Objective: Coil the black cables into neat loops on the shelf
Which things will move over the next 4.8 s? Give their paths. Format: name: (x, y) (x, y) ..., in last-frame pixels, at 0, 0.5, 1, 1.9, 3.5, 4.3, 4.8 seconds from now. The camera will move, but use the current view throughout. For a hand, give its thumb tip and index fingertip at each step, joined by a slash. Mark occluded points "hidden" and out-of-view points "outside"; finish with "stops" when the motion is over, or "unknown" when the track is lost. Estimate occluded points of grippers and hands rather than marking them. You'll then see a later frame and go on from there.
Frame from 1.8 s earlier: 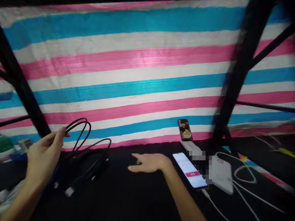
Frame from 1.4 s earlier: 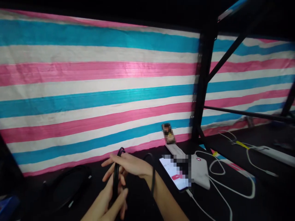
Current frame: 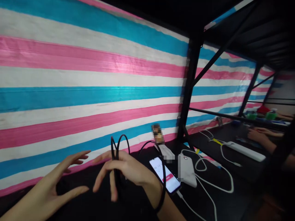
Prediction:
black cable: (127, 163) (99, 213) (86, 209) (74, 196) (91, 170) (115, 154) (86, 185)
left hand: (88, 178)/(86, 152) (92, 183)/(96, 150) (71, 166)/(81, 145) (40, 183)/(35, 192) (4, 157)/(18, 163) unknown

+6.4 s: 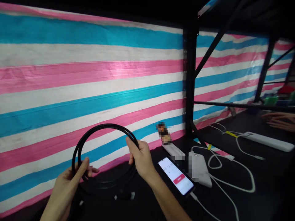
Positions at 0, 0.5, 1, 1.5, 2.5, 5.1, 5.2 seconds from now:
black cable: (106, 157) (112, 157) (108, 160) (106, 159) (93, 195) (111, 163) (115, 160)
left hand: (91, 159)/(90, 174) (96, 164)/(95, 174) (75, 178)/(71, 171) (76, 183)/(72, 158) (73, 193)/(74, 177) unknown
right hand: (127, 138)/(132, 158) (126, 143)/(127, 158) (122, 148)/(122, 161) (123, 147)/(122, 160) (109, 208)/(110, 202) (121, 153)/(123, 151) (124, 151)/(123, 148)

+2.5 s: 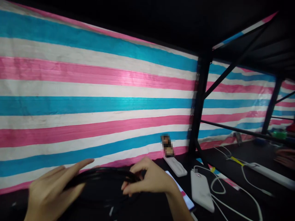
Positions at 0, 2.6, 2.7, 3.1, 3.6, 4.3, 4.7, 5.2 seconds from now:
black cable: (105, 184) (121, 159) (123, 158) (129, 153) (127, 157) (103, 176) (107, 185) (109, 173)
right hand: (123, 197)/(121, 194) (133, 152)/(132, 151) (135, 151)/(133, 149) (151, 141)/(148, 138) (139, 150)/(136, 149) (117, 164)/(115, 155) (118, 154)/(114, 157) (147, 137)/(144, 136)

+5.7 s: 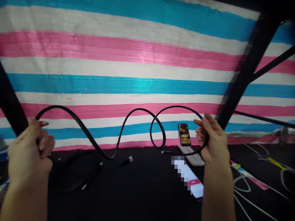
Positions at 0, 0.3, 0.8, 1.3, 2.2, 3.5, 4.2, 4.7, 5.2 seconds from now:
black cable: (127, 132) (132, 146) (139, 150) (146, 151) (134, 140) (137, 150) (134, 128) (138, 149) (138, 161)
left hand: (43, 118)/(45, 128) (74, 119)/(79, 125) (122, 139)/(119, 137) (131, 141)/(128, 134) (112, 132)/(101, 148) (123, 133)/(124, 141) (59, 121)/(66, 126) (99, 130)/(100, 133) (119, 146)/(120, 146)
right hand: (200, 118)/(201, 114) (175, 122)/(168, 118) (154, 130)/(136, 133) (156, 139)/(151, 132) (151, 135)/(149, 120) (151, 127)/(151, 142) (214, 118)/(198, 116) (168, 126)/(155, 128) (147, 151)/(140, 151)

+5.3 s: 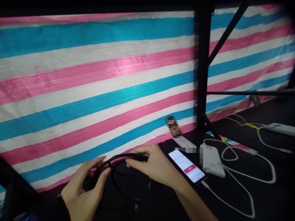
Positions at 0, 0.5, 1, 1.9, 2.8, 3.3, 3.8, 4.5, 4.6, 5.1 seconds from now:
black cable: (121, 173) (121, 155) (104, 153) (124, 151) (124, 162) (133, 141) (128, 151) (125, 160) (129, 156) (136, 157)
left hand: (109, 166)/(104, 156) (107, 153)/(104, 169) (94, 156)/(87, 175) (110, 150)/(110, 151) (113, 157)/(112, 175) (124, 152)/(123, 155) (104, 161)/(107, 173) (99, 154)/(97, 160) (107, 151)/(105, 159) (126, 155)/(123, 163)
right hand: (127, 160)/(123, 163) (136, 136)/(133, 134) (126, 140)/(125, 158) (137, 130)/(139, 141) (126, 150)/(125, 146) (149, 125)/(147, 125) (140, 130)/(137, 130) (148, 150)/(133, 142) (152, 140)/(139, 137) (148, 136)/(143, 140)

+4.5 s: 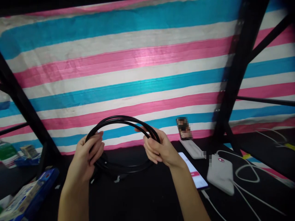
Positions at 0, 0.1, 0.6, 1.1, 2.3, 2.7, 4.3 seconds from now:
black cable: (124, 143) (129, 141) (135, 144) (136, 144) (140, 133) (135, 156) (138, 164)
left hand: (104, 132)/(102, 138) (111, 132)/(108, 139) (127, 140)/(123, 147) (129, 132)/(127, 145) (131, 134)/(130, 146) (127, 159)/(123, 161) (134, 153)/(132, 149)
right hand: (146, 138)/(134, 129) (152, 131)/(141, 127) (150, 127)/(145, 130) (147, 125)/(143, 127) (153, 119)/(152, 125) (147, 159)/(146, 158) (146, 154)/(144, 149)

